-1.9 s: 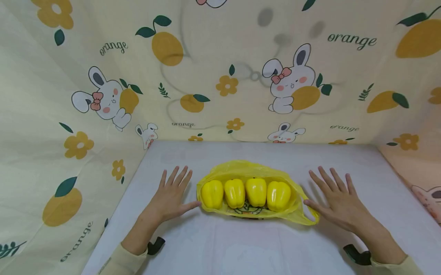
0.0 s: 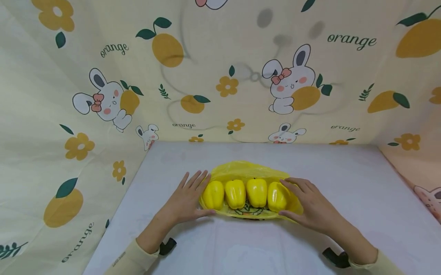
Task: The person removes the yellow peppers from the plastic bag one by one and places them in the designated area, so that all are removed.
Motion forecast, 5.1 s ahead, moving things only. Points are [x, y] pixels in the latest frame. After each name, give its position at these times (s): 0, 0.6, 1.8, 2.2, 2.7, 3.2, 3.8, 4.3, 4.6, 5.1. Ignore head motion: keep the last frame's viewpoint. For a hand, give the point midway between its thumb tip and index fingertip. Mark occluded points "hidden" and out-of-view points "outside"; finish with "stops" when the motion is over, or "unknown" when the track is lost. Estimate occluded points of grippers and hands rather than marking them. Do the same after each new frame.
yellow bell pepper: [278, 196] [278, 196] [278, 196] [278, 196] [279, 195] [280, 195] [283, 194] [290, 191] [295, 189] [308, 183]
right hand: [284, 198] [284, 198] [283, 196] [283, 196] [284, 197] [285, 196] [290, 194] [296, 192] [302, 190] [315, 185]

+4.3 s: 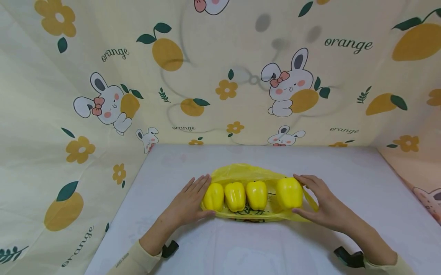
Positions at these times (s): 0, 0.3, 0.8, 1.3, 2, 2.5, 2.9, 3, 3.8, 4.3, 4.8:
yellow bell pepper: [289, 193] [295, 191] [307, 184] [315, 182] [316, 188] stops
right hand: [296, 194] [301, 192] [314, 187] [323, 184] [322, 189] [319, 189] [319, 189] [319, 189] [318, 183] [305, 185] [291, 189]

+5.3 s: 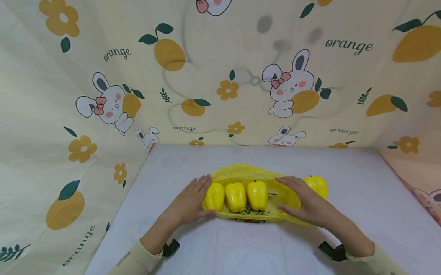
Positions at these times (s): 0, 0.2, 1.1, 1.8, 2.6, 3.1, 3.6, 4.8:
yellow bell pepper: [257, 195] [257, 195] [257, 195] [257, 195] [257, 195] [259, 197] [263, 199] [284, 191]
right hand: [280, 193] [276, 194] [267, 195] [265, 195] [265, 195] [267, 197] [270, 199] [294, 192]

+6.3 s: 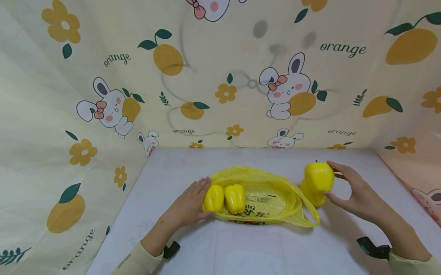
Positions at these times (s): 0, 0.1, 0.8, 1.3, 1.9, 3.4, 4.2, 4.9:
yellow bell pepper: [319, 177] [322, 177] [336, 179] [341, 183] [339, 190] stops
right hand: [329, 180] [331, 180] [345, 182] [350, 185] [346, 191] [343, 191] [331, 183] [303, 184]

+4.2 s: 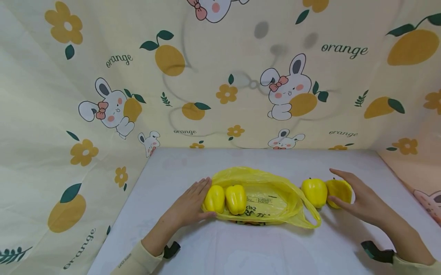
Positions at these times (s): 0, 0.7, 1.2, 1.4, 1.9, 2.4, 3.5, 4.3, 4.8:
right hand: [332, 184] [304, 185] [287, 188] [280, 190] [264, 194] [252, 196] [244, 197] stops

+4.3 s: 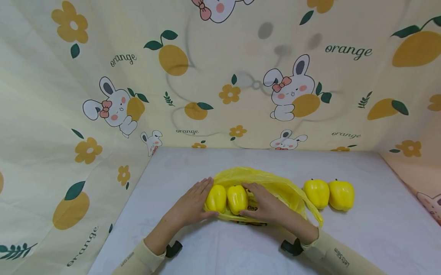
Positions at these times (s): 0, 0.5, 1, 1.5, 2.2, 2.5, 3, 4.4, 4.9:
yellow bell pepper: [237, 199] [239, 199] [244, 198] [253, 194] [265, 187] [272, 185] [284, 182] [315, 177] [330, 174]
right hand: [245, 198] [246, 198] [251, 197] [261, 193] [274, 188] [280, 186] [292, 183] [324, 177] [340, 176]

